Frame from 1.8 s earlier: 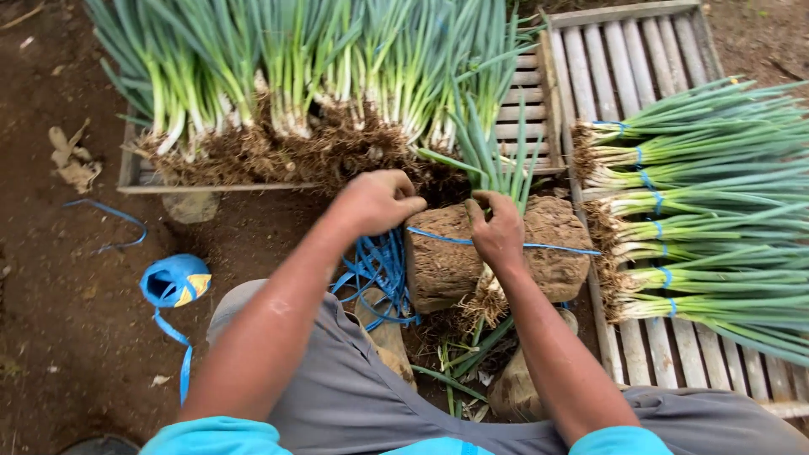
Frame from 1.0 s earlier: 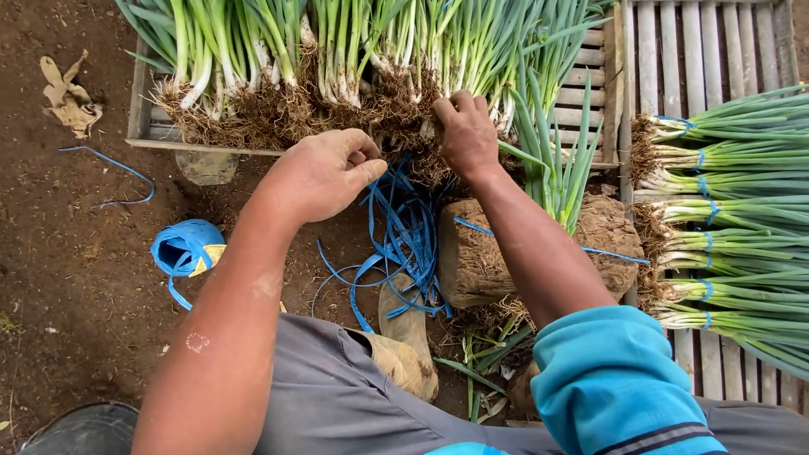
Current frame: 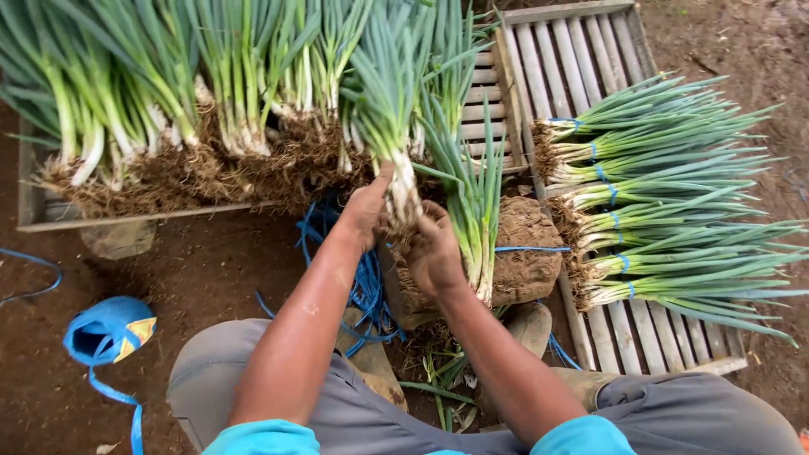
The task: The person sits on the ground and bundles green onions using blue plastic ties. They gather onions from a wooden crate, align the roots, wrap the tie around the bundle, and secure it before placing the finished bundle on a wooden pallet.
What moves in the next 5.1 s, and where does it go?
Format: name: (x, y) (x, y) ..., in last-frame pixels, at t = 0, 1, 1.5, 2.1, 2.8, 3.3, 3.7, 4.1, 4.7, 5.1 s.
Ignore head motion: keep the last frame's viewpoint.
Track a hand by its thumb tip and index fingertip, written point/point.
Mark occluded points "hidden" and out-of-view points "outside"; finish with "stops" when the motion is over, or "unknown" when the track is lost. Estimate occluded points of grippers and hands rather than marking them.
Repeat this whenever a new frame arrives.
bunch of green onions: (392, 133) (451, 157) (456, 189) (475, 182) (463, 192) (474, 185) (484, 183) (502, 177) stops
left hand: (403, 152)/(401, 184) (479, 221)/(453, 217) (456, 230)/(444, 224) (464, 228)/(451, 213) (440, 243)/(429, 229) (446, 233)/(435, 215) (453, 233)/(439, 205) (449, 222)/(437, 186) (431, 184)/(422, 185) (411, 165)/(412, 182)
right hand: (419, 216)/(423, 206) (445, 201)/(445, 188) (453, 207)/(463, 214) (447, 211)/(459, 211) (438, 230)/(454, 228) (440, 223)/(464, 216) (451, 216)/(460, 196) (471, 215)/(486, 188) (458, 215)/(470, 185) (460, 202)/(467, 184)

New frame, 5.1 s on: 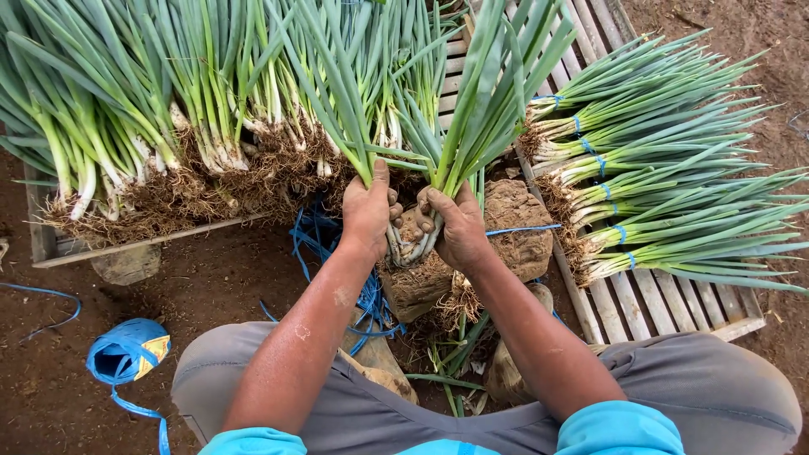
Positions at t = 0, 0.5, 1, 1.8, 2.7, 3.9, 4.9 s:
bunch of green onions: (453, 158) (487, 156) (508, 155) (477, 160) (409, 166) (506, 218) (510, 210)
small clump of green onions: hidden (316, 137) (312, 109) (309, 58) hidden hidden hidden
left hand: (378, 160)/(384, 177) (335, 144)/(353, 162) (339, 116)/(332, 125) (335, 90)/(295, 72) (426, 177)/(421, 166) (407, 212)/(390, 141) (315, 146)/(300, 131)
right hand: (430, 191)/(436, 173) (460, 177)/(463, 169) (483, 179)/(483, 167) (460, 192)/(454, 181) (543, 195)/(526, 192) (452, 223)/(443, 201) (461, 222)/(455, 216)

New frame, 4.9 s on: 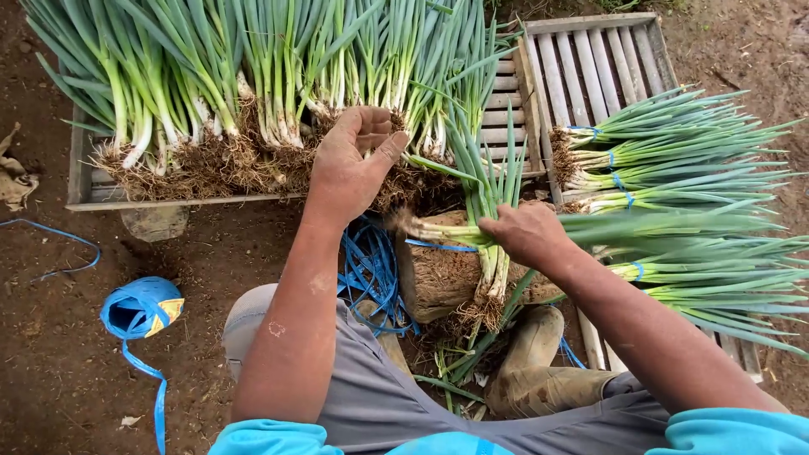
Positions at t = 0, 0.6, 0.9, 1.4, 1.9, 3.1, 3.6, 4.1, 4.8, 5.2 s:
bunch of green onions: (550, 230) (555, 230) (559, 201) (473, 185) (510, 221) (480, 186) (487, 179) (488, 192) (393, 180) (454, 196)
left hand: (405, 137)/(387, 120) (420, 145)/(409, 131) (487, 217)/(465, 176) (473, 191)/(489, 204) (506, 228)/(516, 244) (475, 173)/(487, 191) (513, 222)/(476, 170) (501, 222)/(482, 196) (426, 171)/(427, 170) (468, 192)/(477, 183)
right hand: (499, 234)/(494, 228) (504, 237)/(488, 232) (526, 207)/(500, 204) (575, 165)/(583, 136) (551, 212)/(532, 214) (499, 242)/(510, 232) (494, 252)/(492, 249) (502, 251)/(502, 249) (542, 226)/(540, 231) (532, 233)/(522, 229)

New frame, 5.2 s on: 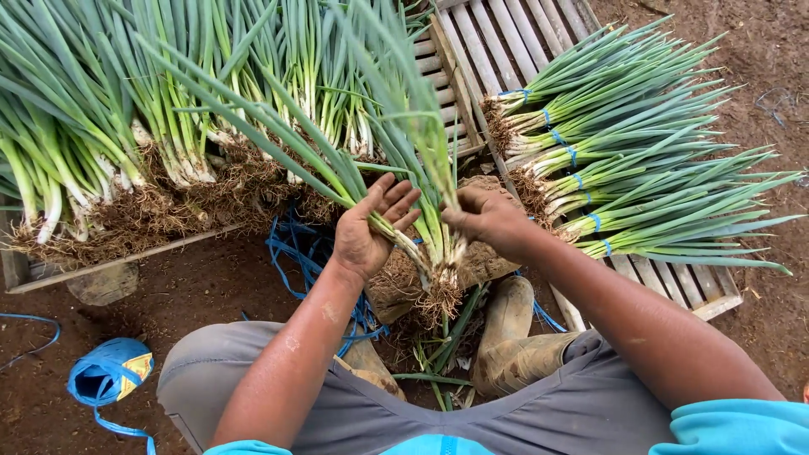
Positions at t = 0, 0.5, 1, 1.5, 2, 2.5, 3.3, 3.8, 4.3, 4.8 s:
bunch of green onions: (367, 196) (359, 190) (360, 189) (395, 194) (413, 191) (378, 187) (449, 223) (452, 210) (447, 205) (442, 207)
left hand: (379, 189)/(391, 177) (381, 188)/(385, 173) (382, 191)/(394, 165) (413, 207)/(413, 200) (441, 211)/(430, 211) (399, 200)/(406, 184) (467, 272)/(461, 257) (473, 263)/(445, 205) (451, 228)/(450, 220) (464, 236)/(456, 218)
right hand: (448, 215)/(443, 212) (422, 233)/(416, 230) (430, 245)/(419, 251) (415, 213)/(423, 198) (449, 196)/(440, 203) (538, 247)/(529, 231) (501, 197)/(513, 134) (477, 238)/(491, 133) (479, 189)/(503, 142) (454, 204)/(459, 211)

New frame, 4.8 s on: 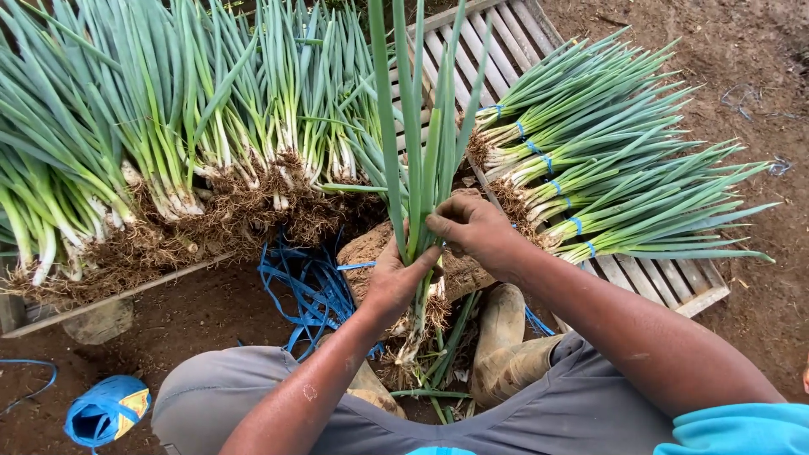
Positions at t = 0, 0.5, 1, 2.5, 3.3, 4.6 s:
bunch of green onions: (417, 221) (423, 213) (387, 207) (361, 210) (352, 210) (361, 226)
left hand: (440, 248)/(433, 231) (449, 247)/(438, 214) (362, 199)/(403, 205) (352, 204)/(379, 193) (330, 199)/(360, 172) (348, 183)/(338, 161)
right hand: (426, 218)/(433, 224) (451, 187)/(450, 192) (551, 246)/(559, 260) (408, 265)/(405, 240) (412, 237)/(409, 218) (416, 281)/(405, 275)

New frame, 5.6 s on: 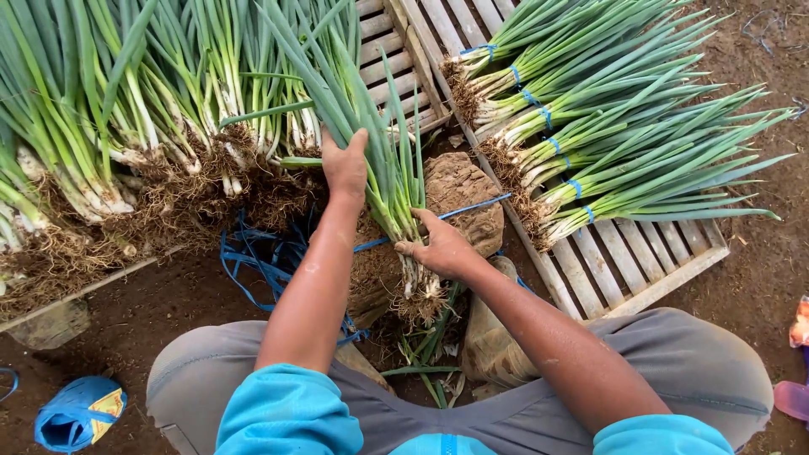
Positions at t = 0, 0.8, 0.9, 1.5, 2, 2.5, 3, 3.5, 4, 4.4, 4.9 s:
bunch of green onions: (382, 177) (388, 191) (388, 191) (388, 191) (388, 191) (384, 187) (384, 182) (388, 193) (383, 184) (381, 182) (390, 187)
blue plastic tie strip: (440, 216) (413, 228) stops
left hand: (366, 126)/(344, 116) (365, 211)/(364, 237) (358, 213)/(358, 238) (365, 291)/(292, 268) (349, 291)/(309, 286) (396, 267)/(378, 238) (408, 262)/(382, 234) (397, 248)/(377, 232) (398, 244)/(388, 236) (409, 250)/(390, 234) (385, 229)/(376, 232)
right hand: (398, 243)/(413, 208) (423, 224)/(437, 231) (455, 223)/(472, 229) (481, 232)/(505, 214) (502, 198)/(503, 206) (397, 249)/(406, 236) (404, 224)/(404, 217) (481, 221)/(475, 212) (412, 215)/(413, 212) (394, 218)/(397, 210) (473, 223)/(491, 190)

